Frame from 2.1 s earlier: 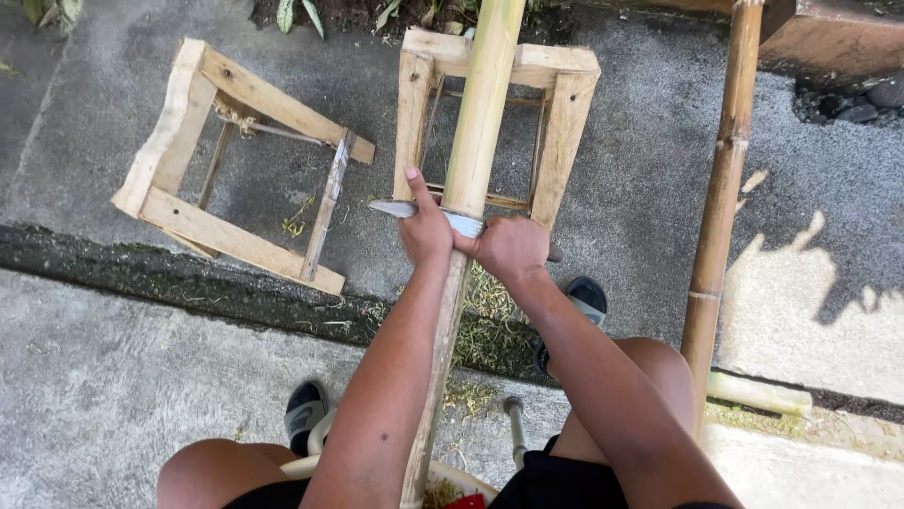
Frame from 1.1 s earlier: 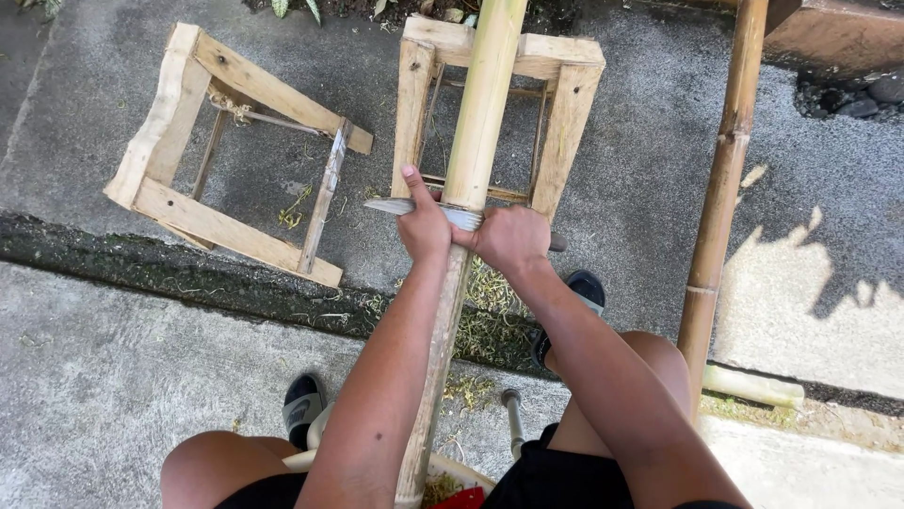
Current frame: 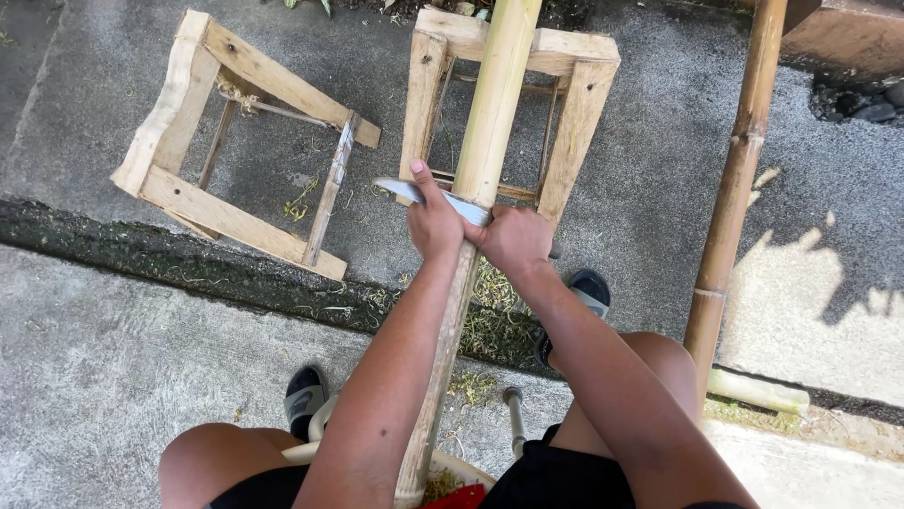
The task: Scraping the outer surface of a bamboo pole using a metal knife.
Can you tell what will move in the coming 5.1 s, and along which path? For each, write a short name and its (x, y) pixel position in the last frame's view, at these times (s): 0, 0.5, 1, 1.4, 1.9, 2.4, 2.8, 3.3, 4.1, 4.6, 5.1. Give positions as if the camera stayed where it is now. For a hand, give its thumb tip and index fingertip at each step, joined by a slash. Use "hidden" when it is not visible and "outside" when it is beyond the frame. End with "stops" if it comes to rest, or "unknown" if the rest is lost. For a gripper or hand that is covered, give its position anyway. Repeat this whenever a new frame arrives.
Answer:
left hand: (417, 166)/(453, 201) (420, 168)/(455, 197) (425, 165)/(450, 193) (431, 165)/(453, 197) (431, 160)/(448, 193) (435, 163)/(455, 195) (432, 160)/(458, 200) (439, 160)/(463, 197) (432, 161)/(460, 200) stops
right hand: (450, 225)/(496, 236) (453, 232)/(504, 250) (456, 220)/(497, 238) (451, 225)/(502, 244) (452, 218)/(498, 231) (453, 224)/(500, 231) (459, 218)/(510, 240) (460, 223)/(511, 235) (455, 225)/(507, 241) (457, 207)/(492, 240) (455, 221)/(506, 234)

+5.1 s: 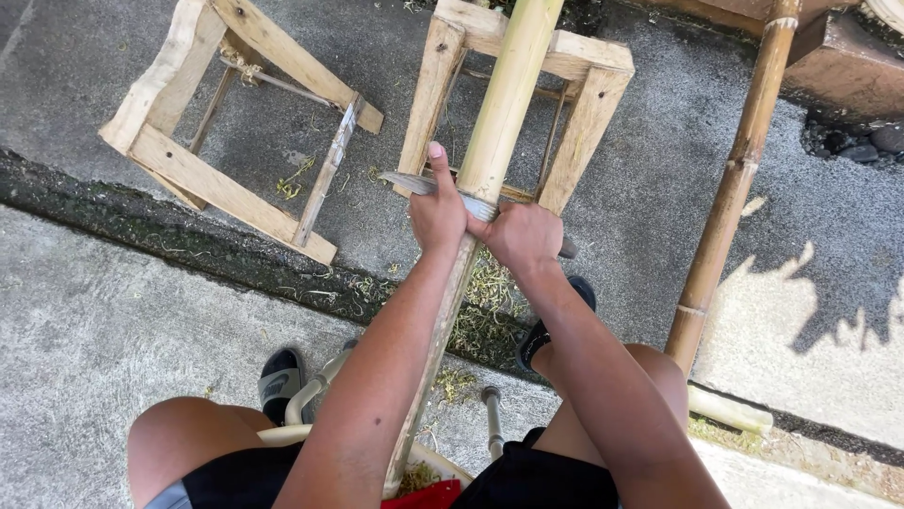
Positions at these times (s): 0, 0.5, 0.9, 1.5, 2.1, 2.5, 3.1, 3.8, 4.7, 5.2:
metal knife with dark wooden handle: (480, 209) (478, 210) (479, 205) (487, 214) (497, 197) (498, 210) (499, 212) (501, 213) (496, 207) (492, 206)
left hand: (437, 153)/(459, 190) (439, 154)/(460, 195) (435, 153)/(463, 191) (509, 264)/(451, 251) (500, 263)/(461, 246) (501, 266)/(461, 247) (500, 268)/(459, 246) (500, 268)/(459, 243) (502, 267)/(462, 248) (497, 261)/(463, 247)
right hand: (457, 215)/(504, 234) (454, 226)/(505, 234) (463, 209)/(502, 230) (462, 218)/(512, 222) (481, 194)/(514, 221) (478, 221)/(527, 214) (481, 228)/(525, 213) (484, 227)/(523, 205) (463, 218)/(527, 207) (461, 200)/(519, 206)

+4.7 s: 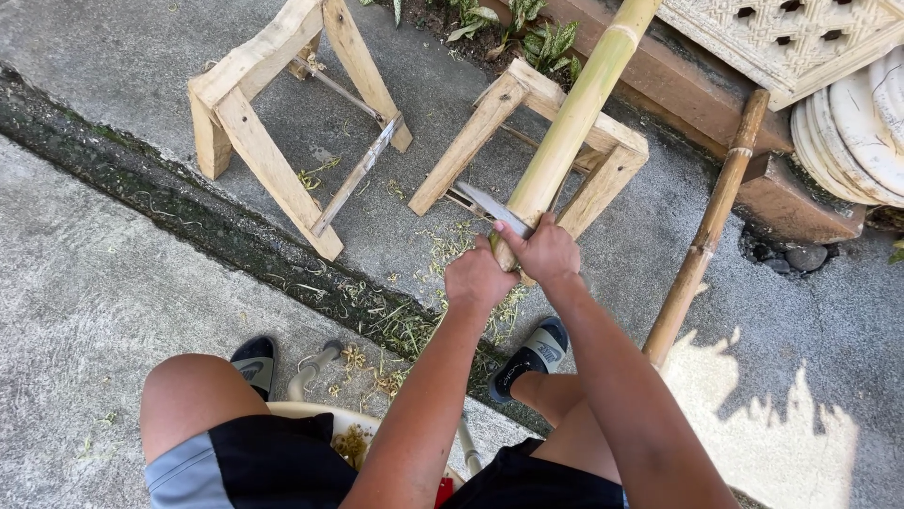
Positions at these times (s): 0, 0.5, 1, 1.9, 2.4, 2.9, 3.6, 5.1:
metal knife with dark wooden handle: (520, 228) (518, 225) (542, 202) (524, 230) stops
right hand: (493, 229)/(542, 235) (497, 213)/(537, 232) (532, 189)/(542, 220) (496, 229)/(547, 232) (498, 227)/(542, 242) (489, 225)/(541, 237) (488, 231)/(539, 244) (499, 230)/(544, 239)

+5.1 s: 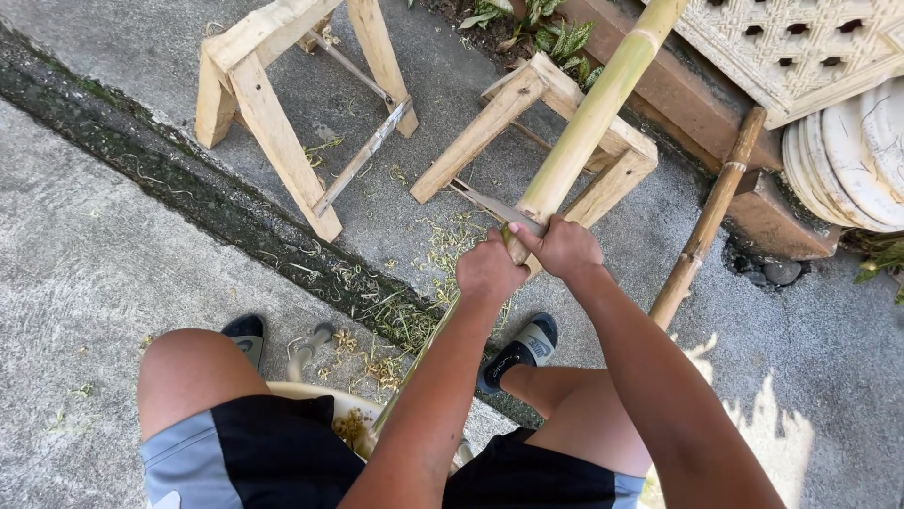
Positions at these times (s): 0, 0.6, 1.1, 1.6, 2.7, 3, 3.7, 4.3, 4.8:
metal knife with dark wooden handle: (534, 226) (532, 222) (536, 227) (529, 224) (529, 224) (526, 211) (528, 219) (531, 223) (579, 243)
right hand: (513, 224)/(552, 236) (523, 205)/(543, 232) (509, 222)/(552, 232) (515, 211)/(547, 237) (501, 224)/(552, 232) (508, 200)/(540, 230) (505, 213)/(540, 232) (504, 219)/(549, 219) (605, 218)/(556, 244)

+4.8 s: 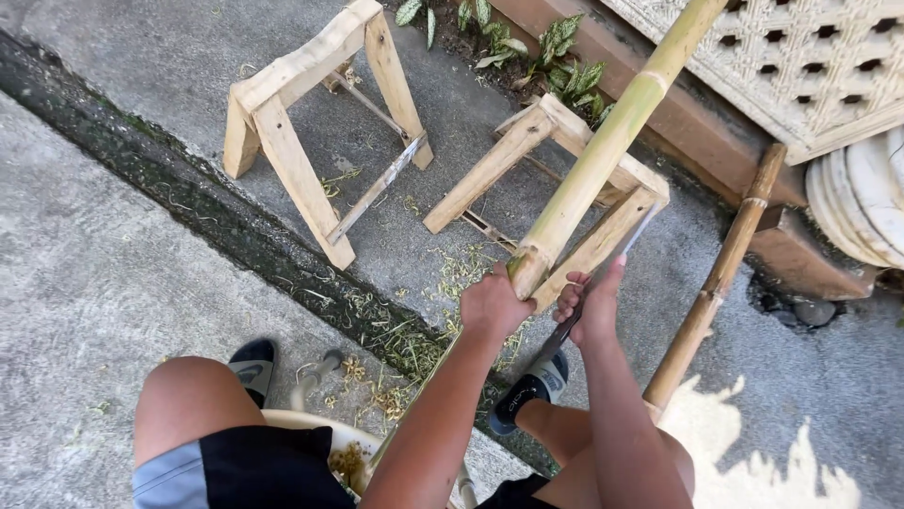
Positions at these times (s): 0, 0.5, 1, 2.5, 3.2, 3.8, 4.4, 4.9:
metal knife with dark wooden handle: (596, 280) (614, 294) (631, 296) (578, 277) (553, 270) (551, 266) (545, 264) (560, 274)
pale green bamboo pole: (534, 254) (523, 261) (515, 252) (518, 242) (536, 250) stops
left hand: (535, 306)/(498, 277) (526, 270)/(521, 240) (518, 250)/(507, 242) (523, 288)/(484, 250) (526, 252)/(501, 263) (518, 246)/(510, 274) stops
right hand: (622, 256)/(573, 279) (614, 265)/(593, 279) (627, 271)/(615, 283) (563, 266)/(573, 284) (533, 268)/(567, 260) (529, 266)/(563, 259) (524, 260)/(558, 260) (541, 272)/(573, 273)

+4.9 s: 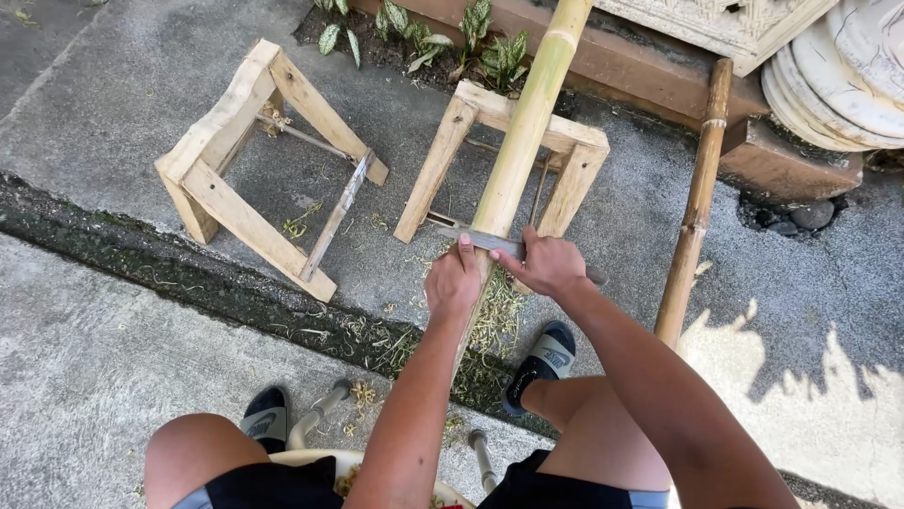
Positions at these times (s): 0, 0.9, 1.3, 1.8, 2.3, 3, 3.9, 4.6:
metal knife with dark wooden handle: (516, 250) (515, 251) (501, 236) (553, 269) (582, 278) (595, 265) (579, 257) (573, 259)
pale green bamboo pole: (489, 233) (488, 234) (485, 227) (481, 228) (456, 242) (464, 233) (472, 241) (475, 253)
left hand: (465, 237)/(470, 265) (466, 238)/(470, 262) (466, 233)/(468, 254) (483, 241)/(457, 223) (491, 337)/(467, 331) (467, 321)/(476, 294) (466, 333)/(426, 324) (566, 491)/(565, 395)
right hand: (493, 253)/(531, 245) (491, 255)/(532, 251) (480, 237)/(514, 254) (541, 248)/(527, 271) (591, 256)/(561, 252) (601, 244)/(573, 242) (585, 235)/(559, 235) (581, 235)/(555, 241)

